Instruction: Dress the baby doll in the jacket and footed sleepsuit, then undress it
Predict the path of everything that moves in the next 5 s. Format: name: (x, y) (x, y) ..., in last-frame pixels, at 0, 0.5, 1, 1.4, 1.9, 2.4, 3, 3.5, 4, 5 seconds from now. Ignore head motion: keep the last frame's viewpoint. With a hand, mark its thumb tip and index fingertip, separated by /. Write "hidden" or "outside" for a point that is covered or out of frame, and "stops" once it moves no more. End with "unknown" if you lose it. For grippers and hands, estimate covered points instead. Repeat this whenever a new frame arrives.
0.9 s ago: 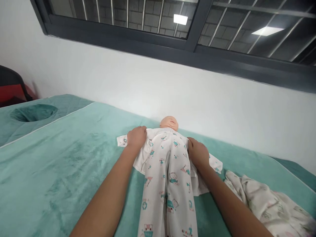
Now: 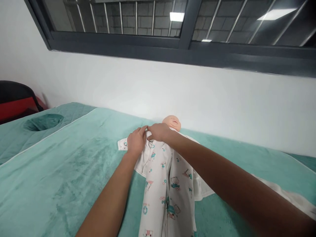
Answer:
baby doll with white cloth body: (167, 148) (176, 150) (169, 149) (171, 149) (173, 150) (168, 148) (160, 152) (168, 160) (161, 168) (161, 168)
white baby jacket with teal print: (145, 155) (150, 158) (142, 156) (198, 162) (198, 166) (195, 166) (190, 163) (194, 171) stops
white baby pants with teal print: (167, 184) (167, 184) (167, 184) (167, 184) (167, 184) (167, 184) (167, 184) (167, 184) (162, 201) (161, 223)
left hand: (143, 133)/(147, 127) (138, 141)/(141, 134) (132, 144)/(129, 142) (132, 147)/(129, 141) (194, 147)/(190, 143) (189, 147)/(188, 140) (177, 135)/(177, 129) (175, 140)/(174, 135) (159, 144)/(152, 140) (143, 178)/(137, 182)
right hand: (149, 139)/(150, 135) (161, 131)/(162, 130) (177, 134)/(173, 131) (204, 147)/(198, 140) (202, 145)/(199, 145) (203, 146)/(198, 143) (210, 146)/(206, 140) (206, 140)/(202, 137) (173, 149)/(174, 140) (181, 179)/(187, 186)

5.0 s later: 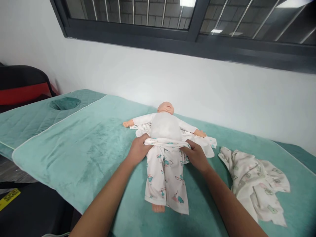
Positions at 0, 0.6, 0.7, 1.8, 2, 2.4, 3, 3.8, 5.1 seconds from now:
baby doll with white cloth body: (165, 130) (165, 130) (165, 130) (165, 130) (165, 130) (165, 130) (165, 130) (166, 135) (120, 108)
white baby pants with teal print: (166, 168) (167, 177) (167, 179) (186, 193) (189, 206) (170, 209) (131, 171) (133, 176) (141, 156)
left hand: (152, 143)/(148, 146) (151, 159)/(148, 158) (154, 167)/(150, 158) (184, 216)/(179, 164) outside/(193, 199) (167, 194)/(152, 186) (143, 150)/(138, 129) (142, 149)/(144, 141) unknown
right hand: (180, 146)/(184, 151) (182, 161)/(181, 164) (183, 170)/(180, 166) (223, 173)/(192, 169) (220, 169)/(201, 174) (201, 197)/(219, 179) (158, 64)/(162, 83) (163, 115)/(164, 110) (136, 101)/(138, 101)

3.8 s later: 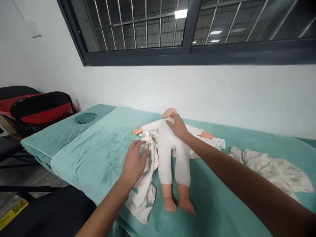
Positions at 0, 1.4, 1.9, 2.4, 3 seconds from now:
baby doll with white cloth body: (172, 138) (130, 119) stops
white baby jacket with teal print: (195, 150) (195, 150) (182, 144) (196, 126) (162, 159)
white baby pants with teal print: (145, 178) (151, 161) (145, 177) (181, 147) (150, 174)
right hand: (167, 121)/(168, 116) (143, 110)/(144, 110) (179, 136)/(179, 135) (197, 142)/(192, 135) (167, 179)/(153, 159)

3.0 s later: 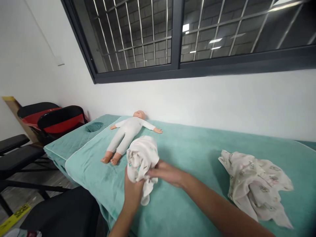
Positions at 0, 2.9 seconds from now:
left hand: (144, 172)/(134, 159) (143, 149)/(140, 147)
right hand: (147, 170)/(141, 157) (272, 175)/(258, 166)

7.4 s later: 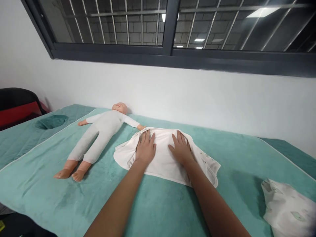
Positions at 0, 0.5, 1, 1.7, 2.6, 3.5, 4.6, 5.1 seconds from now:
cream baby jacket with olive print: (164, 155) (164, 155) (164, 156) (161, 156) (165, 161) (161, 161) stops
left hand: (155, 144)/(155, 133) (157, 139)/(153, 131) (156, 142)/(155, 134) (137, 171)/(142, 167) (120, 145)/(123, 143) (152, 143)/(154, 140) (157, 147)/(153, 138) (156, 145)/(153, 137)
right hand: (171, 145)/(173, 135) (168, 145)/(172, 136) (169, 145)/(172, 138) (180, 181)/(178, 181) (218, 155)/(219, 156) (163, 147)/(165, 141) (161, 149)/(165, 141) (161, 148)/(166, 139)

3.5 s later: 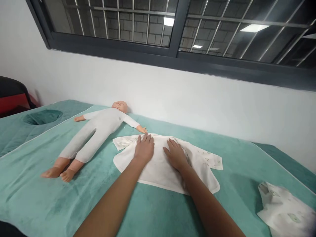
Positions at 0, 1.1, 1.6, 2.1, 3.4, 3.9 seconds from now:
left hand: (154, 144)/(155, 140) (159, 147)/(155, 139) (158, 146)/(155, 138) (158, 146)/(155, 139) (153, 174)/(152, 162) (142, 182)/(146, 170)
right hand: (165, 148)/(167, 142) (163, 150)/(166, 142) (163, 148)/(168, 140) (162, 149)/(160, 141) (162, 170)/(164, 156) (167, 195)/(161, 175)

